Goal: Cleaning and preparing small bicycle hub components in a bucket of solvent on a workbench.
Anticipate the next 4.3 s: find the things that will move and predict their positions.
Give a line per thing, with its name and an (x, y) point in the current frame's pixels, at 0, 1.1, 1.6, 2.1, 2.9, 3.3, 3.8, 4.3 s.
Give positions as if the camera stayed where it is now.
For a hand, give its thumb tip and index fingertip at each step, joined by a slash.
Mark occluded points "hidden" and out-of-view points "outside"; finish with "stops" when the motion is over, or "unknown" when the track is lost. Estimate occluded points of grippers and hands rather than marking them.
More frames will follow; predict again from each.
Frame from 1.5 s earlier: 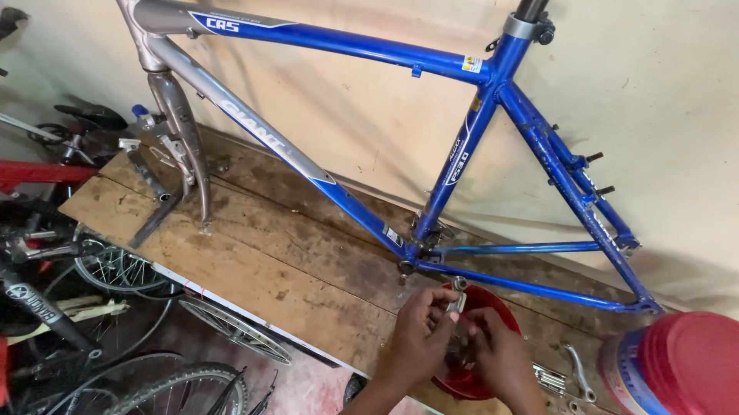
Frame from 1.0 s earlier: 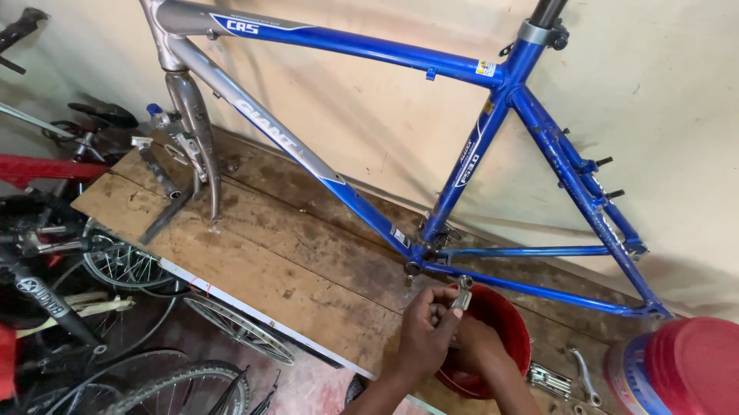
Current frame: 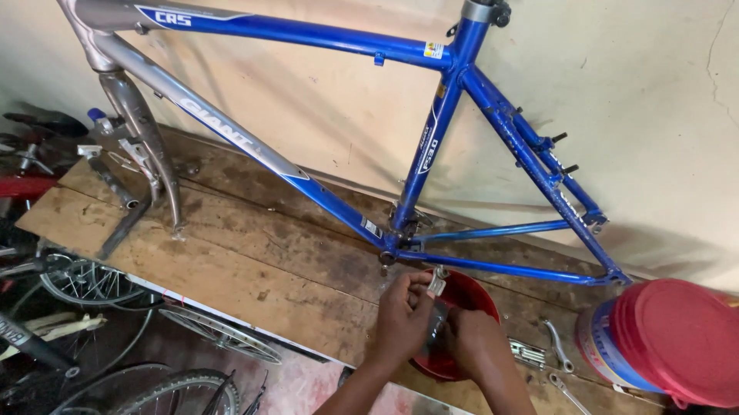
silver brake arm: (435, 286) (423, 287) (424, 295) (436, 303) (448, 308) (443, 297) (448, 303) (450, 299)
yellow toothbrush: hidden hidden (477, 319) (479, 321) (480, 315) (473, 296) (485, 306) (480, 306)
left hand: (430, 291)/(432, 279) (417, 297)/(422, 281) (429, 297)/(430, 287) (446, 310)/(452, 313) (457, 318)/(467, 318) (448, 311)/(455, 318) (458, 316)/(465, 315) (451, 314)/(456, 287)
right hand: (443, 324)/(449, 340) (450, 324)/(454, 327) (498, 344)/(493, 335) (507, 344)/(500, 328) (491, 317)/(497, 321) (492, 305)/(499, 306) (502, 312)/(507, 308) (496, 311)/(501, 311)

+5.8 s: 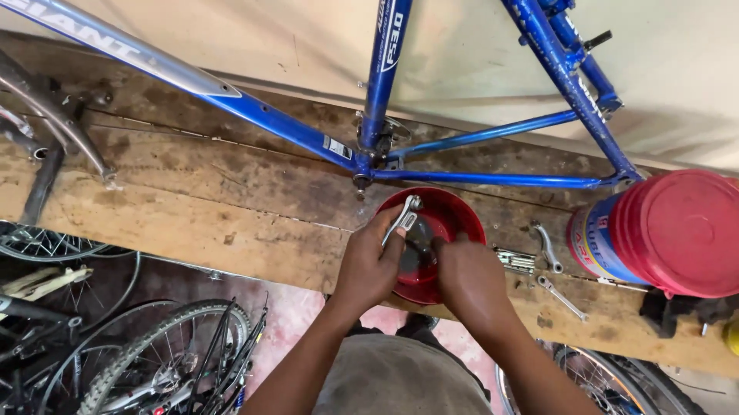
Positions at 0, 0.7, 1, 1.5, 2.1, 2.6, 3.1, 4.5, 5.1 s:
silver brake arm: (403, 219) (413, 199) (412, 204) (430, 230) (429, 220) (414, 214) (420, 212) (422, 216) (419, 225)
yellow toothbrush: hidden hidden (458, 232) (460, 230) (451, 216) (460, 228) (453, 226) (443, 244) (453, 239)
left hand: (398, 230)/(408, 205) (408, 206)/(417, 180) (403, 219)/(416, 201) (424, 236)/(437, 224) (424, 229)/(439, 215) (412, 227)/(414, 206) (414, 234)/(415, 195) (410, 241)/(414, 200) (411, 244)/(415, 207)
right hand: (443, 260)/(435, 257) (433, 255)/(433, 256) (479, 264)/(472, 241) (485, 269)/(477, 246) (466, 249)/(460, 232) (487, 254)/(479, 235) (483, 256)/(468, 238) (480, 278)/(456, 255) (488, 277)/(467, 255)

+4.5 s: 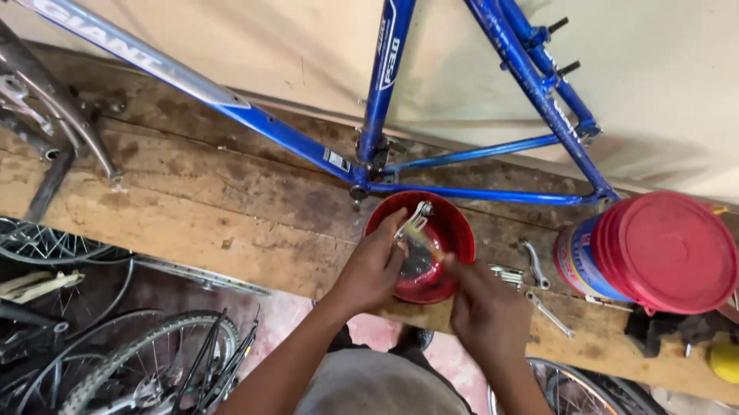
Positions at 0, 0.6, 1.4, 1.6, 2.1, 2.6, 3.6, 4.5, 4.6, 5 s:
silver brake arm: (413, 221) (409, 229) (423, 235) (425, 242) (421, 231) (418, 229) (415, 220) (420, 230) (422, 233) (388, 216)
yellow toothbrush: (432, 248) (441, 244) (458, 240) (448, 239) (456, 238) (449, 229) (458, 230) (460, 237) (451, 235) (431, 241)
left hand: (401, 244)/(406, 207) (402, 247)/(407, 213) (404, 240)/(407, 253) (413, 251)/(427, 250) (406, 245)/(420, 224) (400, 245)/(417, 226) (405, 219)/(416, 235) (410, 240)/(423, 220) (416, 238)/(427, 227) (386, 225)/(387, 204)
right hand: (466, 282)/(443, 258) (473, 281)/(454, 259) (476, 276)/(471, 257) (472, 273)/(463, 253) (479, 271)/(467, 252) (474, 262)/(462, 244) (479, 262)/(472, 245) (479, 262)/(474, 248) (471, 259)/(464, 244) (461, 268)/(444, 245)

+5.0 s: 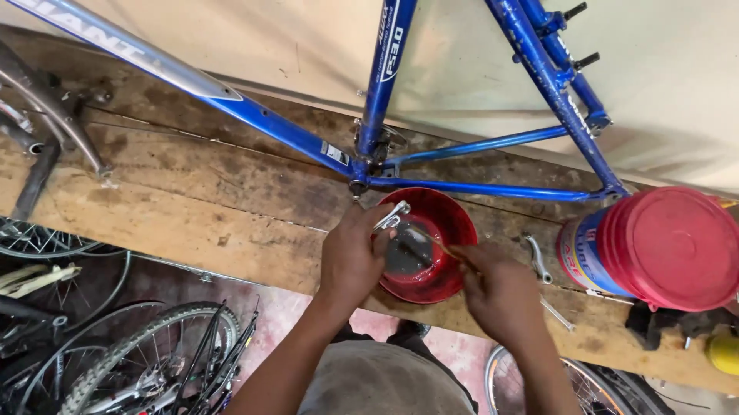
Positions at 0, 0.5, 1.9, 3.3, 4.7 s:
silver brake arm: (391, 218) (422, 246) (427, 242) (427, 244) (424, 231)
yellow toothbrush: (436, 243) hidden (469, 251) (436, 265) (462, 247)
left hand: (390, 227)/(391, 205) (426, 260)/(432, 234) (420, 250)/(427, 232) (405, 254)/(414, 213) (396, 241)/(420, 222)
right hand: (468, 272)/(450, 247) (438, 300)/(440, 280) (488, 280)/(483, 265) (456, 303)/(448, 287) (478, 274)/(474, 263)

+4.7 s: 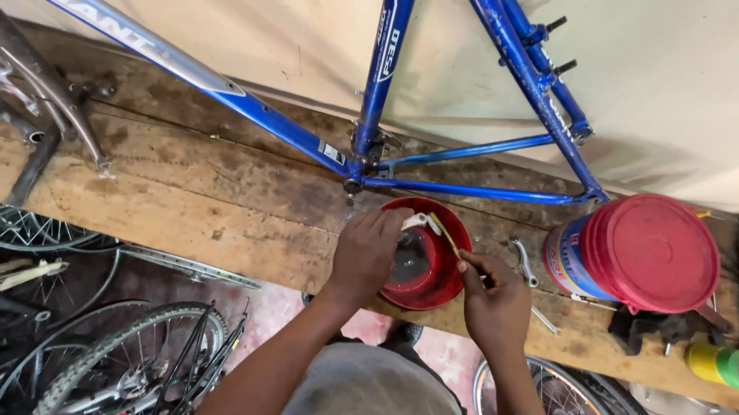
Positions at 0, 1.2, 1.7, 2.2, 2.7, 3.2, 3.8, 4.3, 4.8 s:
silver brake arm: (413, 221) (472, 254) (463, 250) (464, 249) (461, 249) (477, 257) (469, 250) stops
yellow toothbrush: (449, 239) hidden (510, 278) (492, 273) (484, 272) (495, 275) (510, 278) (493, 275) (469, 285)
small open red bucket: (417, 252) (466, 277) stops
left hand: (386, 231)/(410, 213) (463, 261)/(456, 270) (457, 252)/(464, 255) (461, 251)/(458, 260) (460, 254)/(459, 258) (482, 269)/(471, 274) (451, 257)/(474, 232) (455, 255)/(477, 234) (457, 254)/(477, 237)
right hand: (464, 264)/(460, 254) (434, 303)/(440, 304) (532, 319)/(525, 294) (510, 309)/(503, 289) (500, 307)/(493, 288) (469, 291)/(466, 293) (529, 320)/(524, 298) (505, 314)/(501, 292) (480, 315)/(474, 302)

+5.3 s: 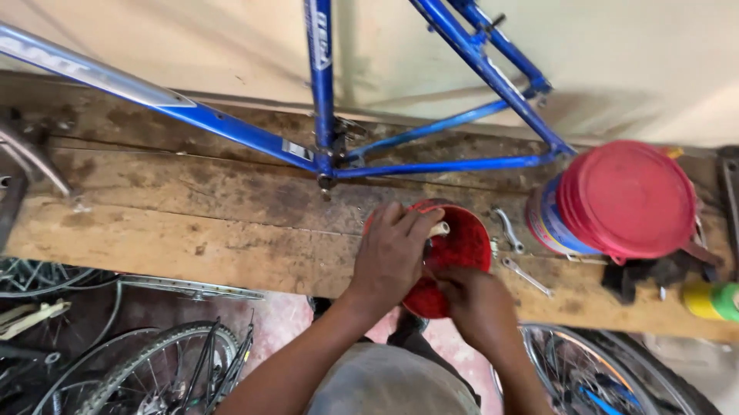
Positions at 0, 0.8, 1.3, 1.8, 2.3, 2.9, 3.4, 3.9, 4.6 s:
silver brake arm: (436, 229) (425, 227) (435, 227) (433, 225) (431, 224) (425, 225) (415, 220) (415, 216) (377, 200)
yellow toothbrush: (430, 273) (456, 245) (448, 257) (450, 251) (453, 244) (454, 243) (446, 244) (460, 236) (445, 233)
small open red bucket: (436, 256) (433, 254) (436, 255) (434, 252) (437, 253) (435, 253) (432, 250) (430, 249) (404, 232)
left hand: (421, 235)/(441, 211) (418, 231)/(432, 207) (424, 235)/(441, 215) (419, 227)/(435, 206) (416, 227)/(432, 199) (413, 228)/(423, 196) (409, 219)/(415, 192) (396, 222)/(412, 190) (367, 213)/(370, 189)
right hand: (443, 286)/(430, 275) (475, 275)/(467, 260) (451, 272)/(454, 266) (427, 279)/(418, 275) (469, 279)/(465, 260) (467, 277)/(462, 257) (459, 278)/(453, 258) (472, 264)/(468, 248) (409, 243)/(410, 253)

